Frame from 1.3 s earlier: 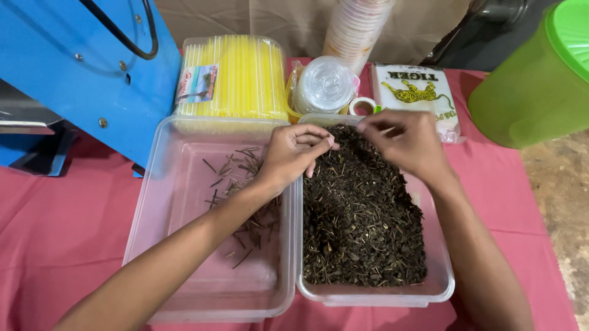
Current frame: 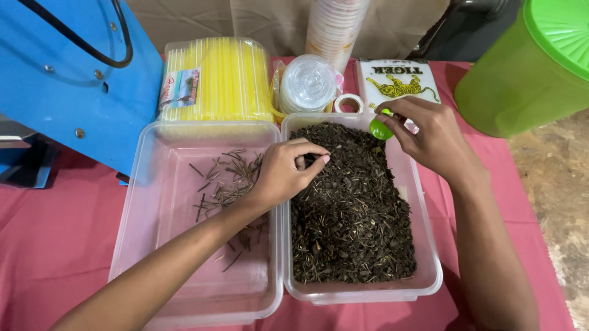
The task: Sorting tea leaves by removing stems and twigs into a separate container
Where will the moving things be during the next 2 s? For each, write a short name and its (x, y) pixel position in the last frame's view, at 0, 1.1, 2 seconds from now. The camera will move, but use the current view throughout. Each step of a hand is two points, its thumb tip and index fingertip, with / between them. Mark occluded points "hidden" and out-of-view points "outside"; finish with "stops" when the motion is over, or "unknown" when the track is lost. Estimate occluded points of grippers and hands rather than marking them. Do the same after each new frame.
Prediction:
small green plastic scoop: (382, 127) (368, 143) (380, 159)
right hand: (379, 120)/(377, 111) (366, 125)/(364, 110) (372, 140)/(369, 113)

